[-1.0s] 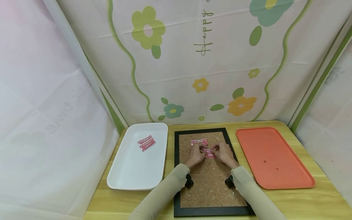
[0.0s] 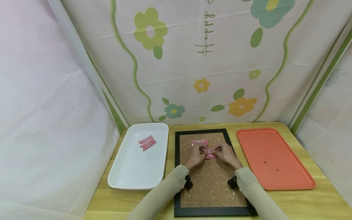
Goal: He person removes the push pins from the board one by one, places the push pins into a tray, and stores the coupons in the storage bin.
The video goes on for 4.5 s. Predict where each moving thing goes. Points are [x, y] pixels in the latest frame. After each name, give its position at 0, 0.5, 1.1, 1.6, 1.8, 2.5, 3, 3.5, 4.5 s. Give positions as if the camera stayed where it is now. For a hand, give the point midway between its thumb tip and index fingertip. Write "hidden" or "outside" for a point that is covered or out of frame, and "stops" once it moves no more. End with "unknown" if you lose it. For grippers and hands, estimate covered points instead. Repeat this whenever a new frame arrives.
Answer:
pink coupon: [210, 154] [208, 149] [201, 146] [190, 140] [187, 141] [173, 139] [167, 140] [158, 141] [151, 147]
small push pin: [213, 151] [215, 150] [218, 148] [223, 147] [225, 148] [236, 150] [243, 152] [252, 155] [258, 158]
left hand: [208, 153] [205, 148] [196, 143] [185, 139] [181, 139] [167, 138] [161, 139] [152, 140] [144, 148]
right hand: [213, 152] [215, 151] [220, 149] [225, 149] [228, 149] [239, 151] [246, 153] [254, 157] [261, 161]

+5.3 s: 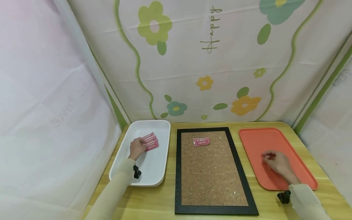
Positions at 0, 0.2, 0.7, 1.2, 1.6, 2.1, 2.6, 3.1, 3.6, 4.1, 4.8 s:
left hand: [144, 146] [145, 145] [151, 137] [163, 132] [173, 129] [188, 132] [194, 137] [196, 137] [196, 139] stops
right hand: [265, 159] [262, 154] [254, 145] [244, 136] [235, 134] [223, 135] [213, 136] [207, 136] [205, 138] stops

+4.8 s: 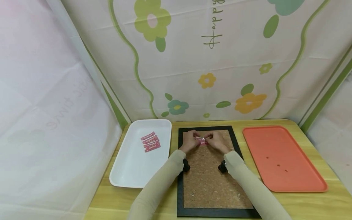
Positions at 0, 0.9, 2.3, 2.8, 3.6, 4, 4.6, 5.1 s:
pink coupon: [202, 141] [201, 141] [201, 142] [202, 141] [187, 136] [179, 136] [163, 138] [157, 145]
small push pin: [205, 138] [204, 138] [204, 138] [211, 138] [230, 138] [238, 141] [252, 145] [261, 151]
left hand: [200, 140] [200, 140] [199, 140] [197, 138] [182, 133] [172, 134] [156, 137] [149, 143]
right hand: [207, 139] [205, 139] [204, 138] [211, 139] [232, 139] [241, 141] [254, 146] [263, 152]

